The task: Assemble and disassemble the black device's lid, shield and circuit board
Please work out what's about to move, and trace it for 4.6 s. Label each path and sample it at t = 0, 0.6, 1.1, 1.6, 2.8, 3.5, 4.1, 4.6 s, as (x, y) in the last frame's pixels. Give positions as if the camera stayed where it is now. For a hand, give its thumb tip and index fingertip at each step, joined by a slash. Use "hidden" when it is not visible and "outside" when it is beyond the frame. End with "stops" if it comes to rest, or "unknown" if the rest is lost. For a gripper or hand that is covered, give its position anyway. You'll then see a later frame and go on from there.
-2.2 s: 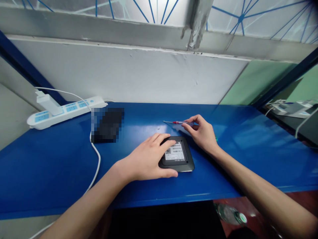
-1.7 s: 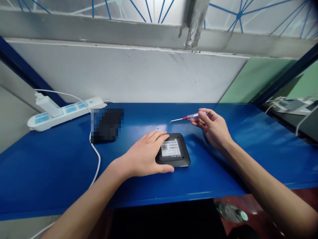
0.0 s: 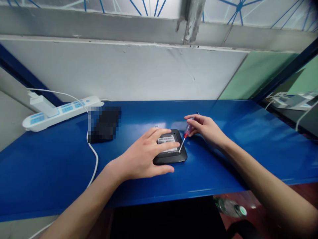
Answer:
red screwdriver with clear handle: (187, 133) (188, 122) (175, 123) (174, 124) (175, 131) (175, 131) (174, 136) (174, 135)
left hand: (172, 169)/(178, 145) (175, 172)/(183, 155) (173, 156)/(172, 151) (152, 134)/(149, 137) (156, 137)/(155, 139) (151, 135)/(152, 136) (152, 136)/(153, 137) (160, 141)/(156, 136)
right hand: (185, 120)/(184, 120) (194, 111)/(195, 111) (181, 121)/(185, 120) (178, 124)/(182, 122) (181, 122)/(182, 123) (184, 121)/(184, 120) (180, 125)/(179, 125) (179, 125)/(179, 125)

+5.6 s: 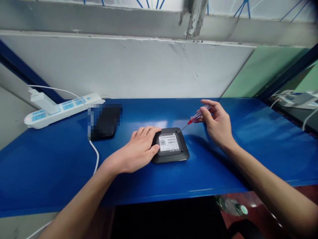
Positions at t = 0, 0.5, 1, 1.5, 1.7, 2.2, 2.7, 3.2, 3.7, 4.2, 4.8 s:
left hand: (158, 143)/(162, 133) (171, 168)/(167, 132) (174, 166)/(169, 131) stops
right hand: (201, 107)/(201, 102) (203, 106)/(204, 101) (204, 108)/(206, 100) (203, 111)/(207, 100) (204, 110)/(205, 102) (202, 110)/(202, 98) (199, 113)/(203, 103) (202, 113)/(203, 95) (202, 112)/(202, 97) stops

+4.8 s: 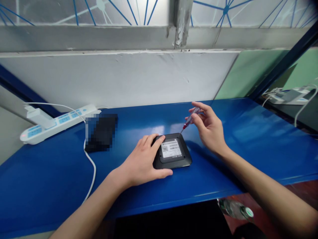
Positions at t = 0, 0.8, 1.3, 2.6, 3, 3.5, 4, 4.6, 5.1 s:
black square device with white label: (172, 151) (170, 146) stops
red screwdriver with clear handle: (189, 121) (192, 125) (187, 128) stops
left hand: (170, 173)/(164, 137) (169, 165)/(159, 134) (168, 162)/(158, 132) stops
right hand: (193, 116)/(192, 104) (193, 117)/(195, 104) (189, 121)/(189, 108) (194, 120)/(190, 111) (195, 119)/(189, 110) (195, 118)/(189, 110) (190, 122)/(188, 112) stops

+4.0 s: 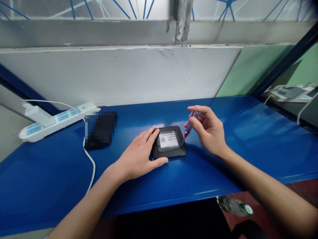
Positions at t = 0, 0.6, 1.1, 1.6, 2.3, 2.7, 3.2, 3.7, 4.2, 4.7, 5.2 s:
black square device with white label: (169, 142) (169, 142) (169, 142) (174, 144) stops
red screwdriver with clear handle: (189, 128) (189, 127) (189, 127) (180, 129) (176, 131) stops
left hand: (168, 159)/(159, 130) (167, 159)/(159, 130) (168, 159)/(159, 130) (173, 164)/(164, 133) stops
right hand: (190, 120)/(188, 109) (192, 118)/(188, 107) (191, 119)/(189, 107) (187, 119)/(189, 110) (183, 127)/(180, 113) (179, 128)/(179, 112) (186, 126)/(181, 115) (185, 126)/(182, 111) (184, 128)/(179, 110) (184, 127)/(180, 115) (183, 129)/(179, 112)

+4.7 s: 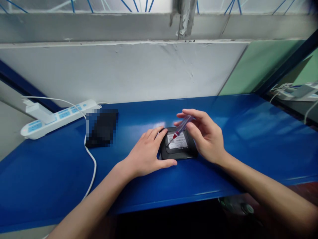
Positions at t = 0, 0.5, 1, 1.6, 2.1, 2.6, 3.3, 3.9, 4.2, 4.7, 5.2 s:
red screwdriver with clear handle: (179, 131) (178, 131) (180, 132) (196, 114) stops
right hand: (188, 126)/(184, 113) (187, 127)/(183, 110) (183, 128)/(182, 107) (198, 108)/(205, 95) (195, 110)/(202, 96) (197, 110)/(200, 95) (199, 108)/(201, 97) (200, 107)/(201, 97) (197, 108)/(202, 100) (198, 107)/(201, 101) (195, 110)/(199, 98)

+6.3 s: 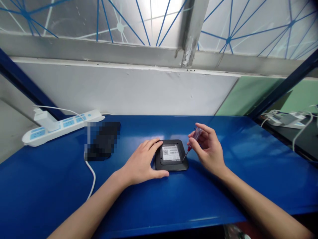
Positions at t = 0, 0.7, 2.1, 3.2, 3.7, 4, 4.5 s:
red screwdriver with clear handle: (191, 145) (192, 145) (193, 144) (192, 143) (192, 143) (193, 141) (178, 146)
left hand: (169, 174)/(164, 143) (167, 175)/(164, 144) (168, 171)/(163, 141) (173, 170)/(168, 137) (172, 170)/(167, 139) (174, 173)/(169, 141) (176, 175)/(170, 142)
right hand: (191, 141)/(196, 126) (198, 134)/(198, 129) (197, 133)/(197, 127) (199, 133)/(196, 126) (197, 134)/(197, 124) (201, 133)/(206, 125) (184, 142)/(187, 132)

